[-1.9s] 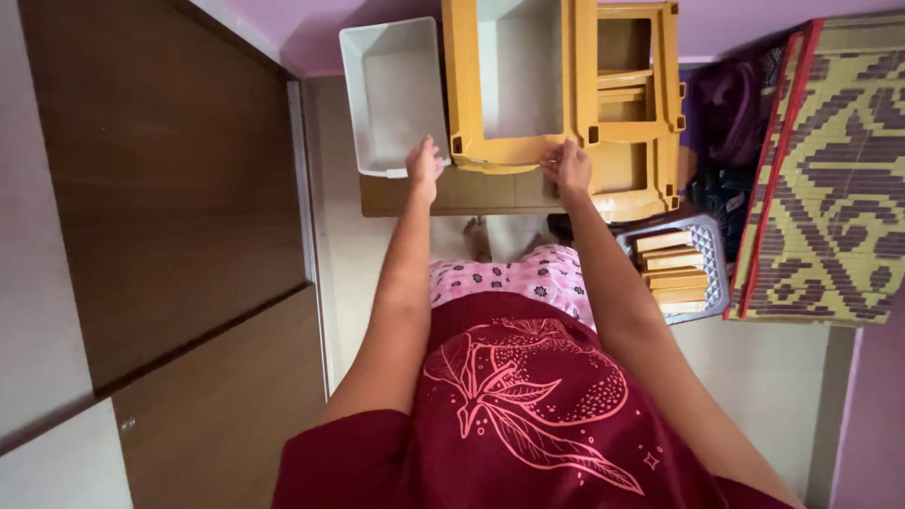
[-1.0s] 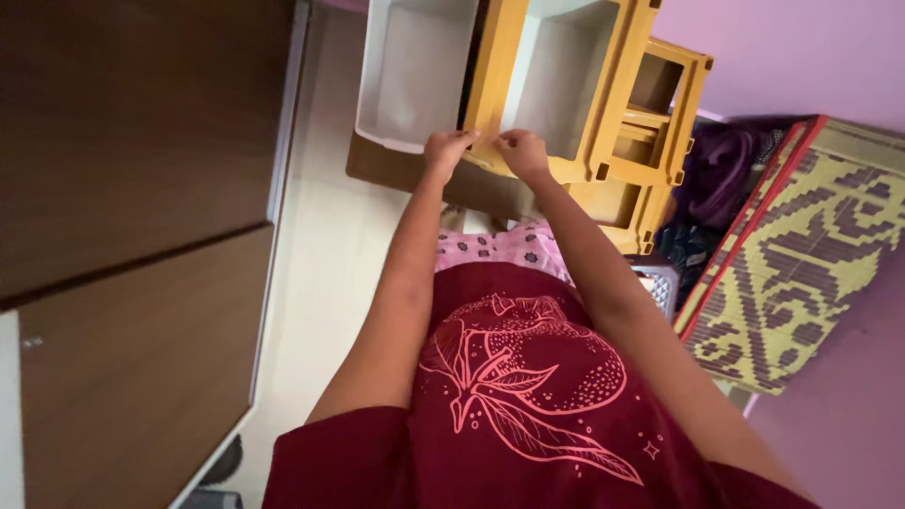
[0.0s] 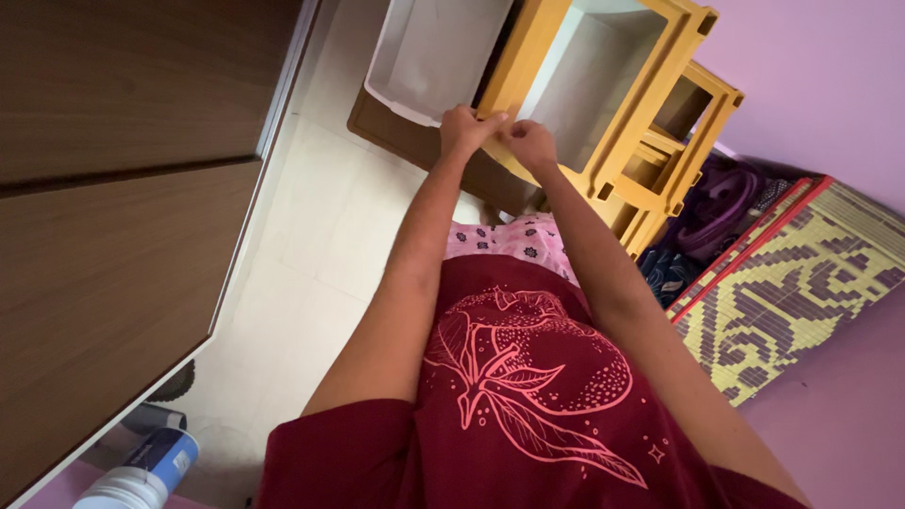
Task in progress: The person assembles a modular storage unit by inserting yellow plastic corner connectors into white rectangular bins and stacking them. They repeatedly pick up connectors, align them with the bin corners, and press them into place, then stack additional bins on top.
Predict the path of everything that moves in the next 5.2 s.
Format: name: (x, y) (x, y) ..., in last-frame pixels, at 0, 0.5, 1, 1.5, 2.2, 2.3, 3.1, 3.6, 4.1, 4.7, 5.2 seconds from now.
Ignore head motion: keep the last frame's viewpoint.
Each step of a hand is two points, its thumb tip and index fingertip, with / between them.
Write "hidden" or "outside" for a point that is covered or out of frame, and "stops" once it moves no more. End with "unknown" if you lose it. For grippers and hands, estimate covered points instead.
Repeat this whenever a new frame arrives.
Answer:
yellow plastic rectangular frame: (590, 82) (592, 86) (587, 86) (573, 96) (562, 96) (558, 96) (554, 92) (556, 92) (548, 87) (545, 74) (553, 75)
left hand: (505, 118)/(482, 124) (504, 121)/(486, 127) (504, 123)/(478, 129) (499, 121)/(459, 89) (592, 154)/(573, 149) (596, 157)/(578, 158) (595, 168)/(590, 159) (605, 164)/(597, 166) (598, 159)/(588, 159) (586, 161)/(575, 163) (578, 163)/(566, 168)
right hand: (500, 134)/(511, 134) (493, 146)/(512, 148) (491, 147)/(507, 144) (541, 130)/(552, 118) (608, 175)/(599, 184) (603, 174)/(594, 185) (581, 177)/(578, 189) (594, 175)/(601, 179) (598, 172)/(593, 162) (577, 157)/(573, 152) (611, 148)/(587, 162)

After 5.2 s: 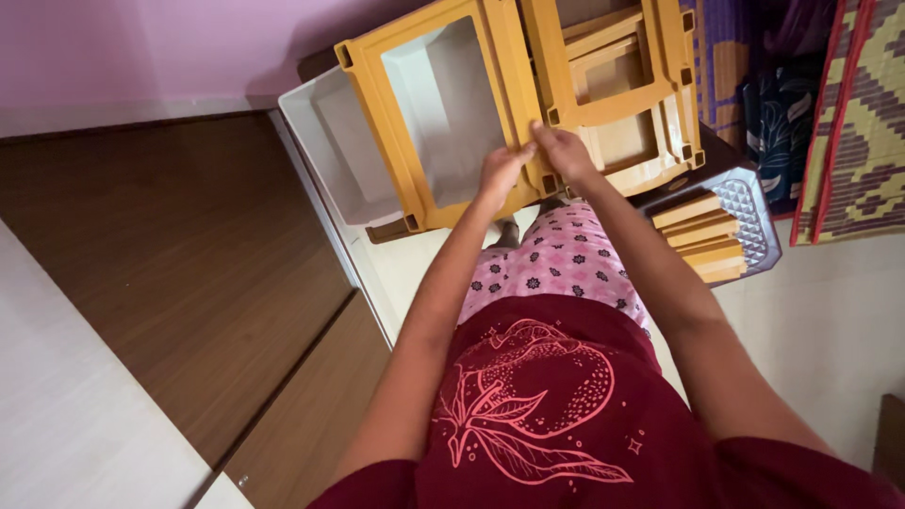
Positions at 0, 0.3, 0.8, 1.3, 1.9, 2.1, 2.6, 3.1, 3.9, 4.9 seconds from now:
yellow plastic rectangular frame: (444, 113) (442, 111) (447, 111) (447, 111) (443, 108) (445, 113) (458, 119) (462, 115) (463, 112) (475, 106)
left hand: (530, 149)/(528, 157) (523, 151)/(523, 159) (515, 141)/(515, 139) (524, 140)/(515, 130) (520, 136)/(517, 129) (515, 143)/(513, 134) (407, 186)/(391, 180) (425, 202)/(419, 201) (430, 205)/(431, 209) (439, 223)/(426, 205)
right hand: (538, 124)/(535, 145) (527, 128)/(528, 147) (533, 124)/(528, 142) (533, 125)/(527, 140) (529, 128)/(524, 148) (533, 130)/(530, 143) (537, 133)/(549, 125) (520, 140)/(556, 93) (478, 178)/(476, 133) (432, 183)/(451, 181)

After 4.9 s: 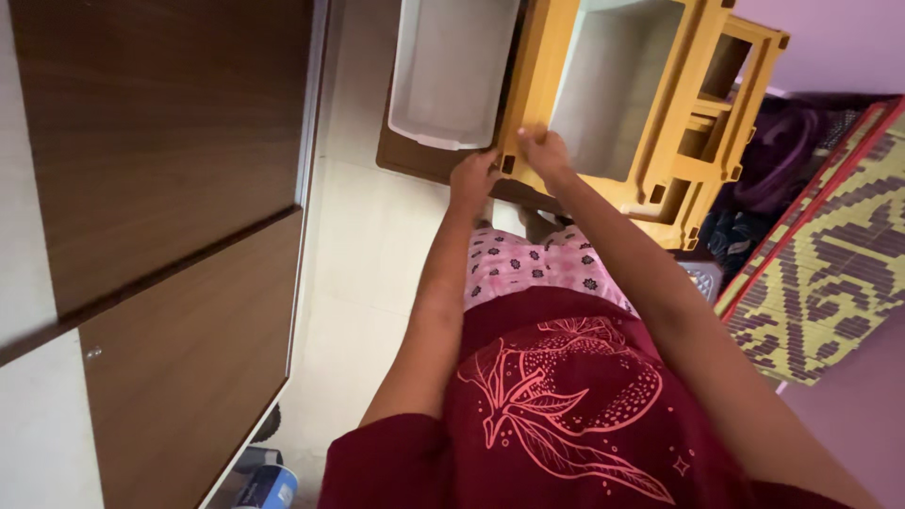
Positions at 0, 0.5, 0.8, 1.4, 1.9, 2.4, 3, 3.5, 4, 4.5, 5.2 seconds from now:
yellow plastic rectangular frame: (614, 85) (614, 90) (613, 86) (614, 80) (610, 81) (601, 82) (593, 82) (594, 88) (598, 91) (601, 97) (599, 99)
left hand: (500, 174)/(499, 148) (498, 177)/(500, 151) (503, 179)/(501, 151) (500, 170)/(500, 155) (491, 163)/(500, 144) (493, 101)/(493, 98) (515, 67)/(502, 62) (521, 54)/(506, 47) (516, 10)/outside (537, 3)/outside (529, 4)/outside
right hand: (521, 130)/(529, 142) (523, 132)/(526, 144) (517, 129)/(520, 147) (518, 121)/(521, 143) (523, 129)/(541, 133) (660, 133)/(660, 126) (669, 122)/(675, 112) (676, 83)/(686, 65) (578, 20)/(580, 17) (562, 1)/(553, 10) outside/(548, 24)

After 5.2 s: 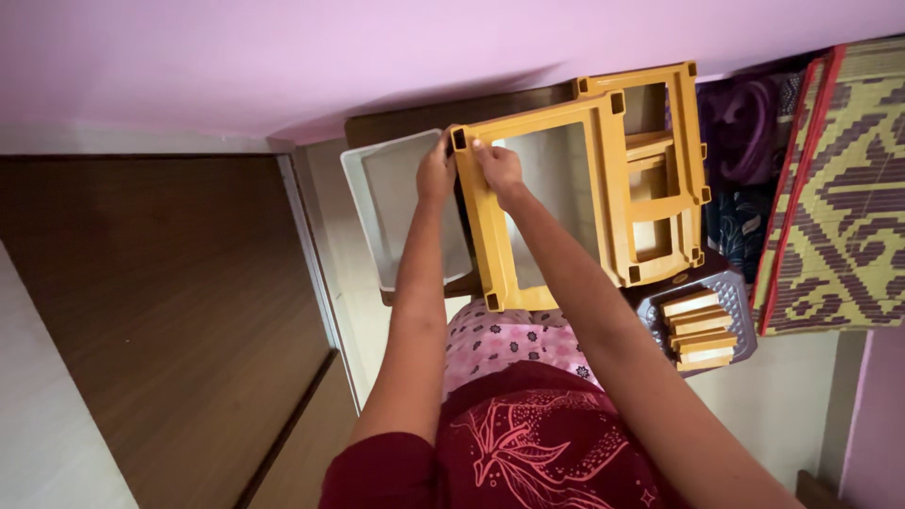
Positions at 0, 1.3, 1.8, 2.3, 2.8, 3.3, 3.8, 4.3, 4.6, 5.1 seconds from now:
yellow plastic rectangular frame: (547, 205) (547, 206) (538, 207) (543, 202) (578, 204) (533, 191) (528, 191) (530, 190) (528, 191) (527, 197)
left hand: (454, 153)/(449, 126) (547, 111)/(559, 92) (613, 97)/(594, 94) (612, 94)/(580, 96) (586, 127)/(584, 105) (596, 233)/(581, 230) (587, 233)/(575, 233) (609, 240)/(597, 238) (605, 239)/(600, 238) (599, 244)/(595, 243)
right hand: (475, 142)/(477, 164) (617, 138)/(629, 129) (601, 127)/(599, 134) (605, 119)/(596, 138) (644, 208)/(633, 203) (609, 276)/(616, 253) (613, 279)/(614, 248) (594, 275)/(606, 247) stops

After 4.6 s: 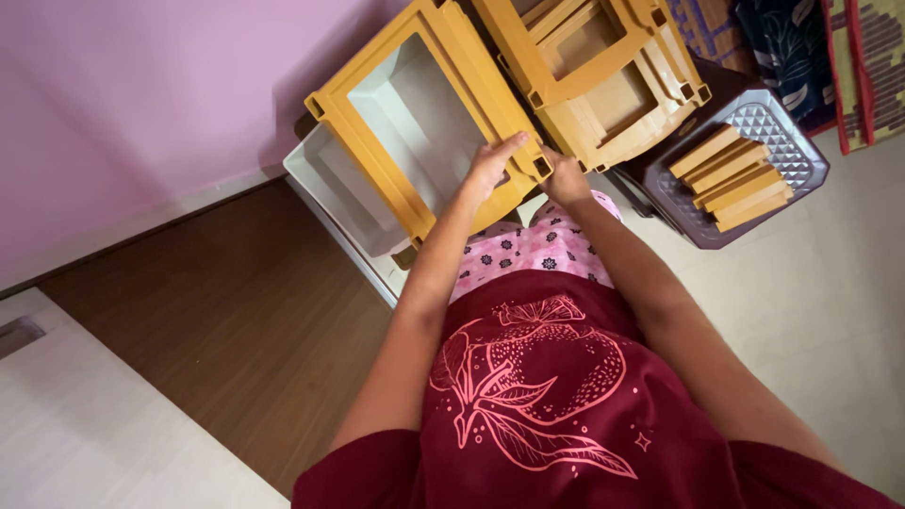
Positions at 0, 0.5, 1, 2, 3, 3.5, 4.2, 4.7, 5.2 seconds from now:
yellow plastic rectangular frame: (427, 124) (427, 131) (426, 136) (428, 132) (427, 139) stops
left hand: (521, 138)/(527, 137) (520, 144)/(524, 144) (522, 149)/(526, 146) (528, 138)/(531, 136) (541, 134)/(465, 128) (539, 134)/(466, 125) (537, 137)/(464, 127) (538, 138)/(466, 128) (534, 136)/(473, 134)

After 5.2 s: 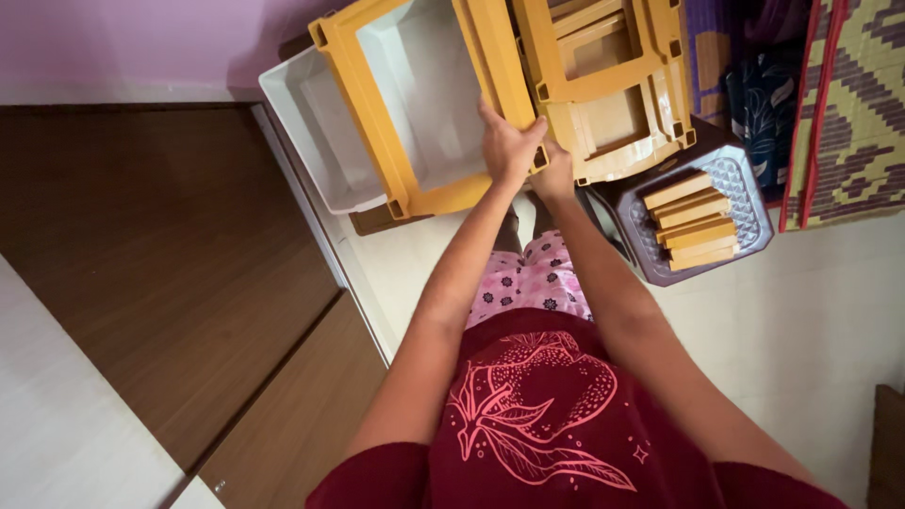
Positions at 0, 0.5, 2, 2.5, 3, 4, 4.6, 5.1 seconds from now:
yellow plastic rectangular frame: (424, 91) (442, 97) (434, 98) (435, 96) (437, 98) (441, 95) (446, 88) (558, 59)
left hand: (542, 118)/(480, 99) (564, 121)/(514, 118) (542, 111)/(505, 110) (530, 113)/(499, 105) (429, 126)/(403, 103) (403, 157)/(389, 151) (404, 144)/(364, 136) (504, 121)/(457, 98)
right hand: (522, 154)/(530, 136) (552, 164)/(557, 154) (534, 152)/(537, 133) (537, 158)/(545, 129) (554, 106)/(550, 99) (525, 117)/(534, 85) (530, 123)/(541, 84) (628, 112)/(660, 75)

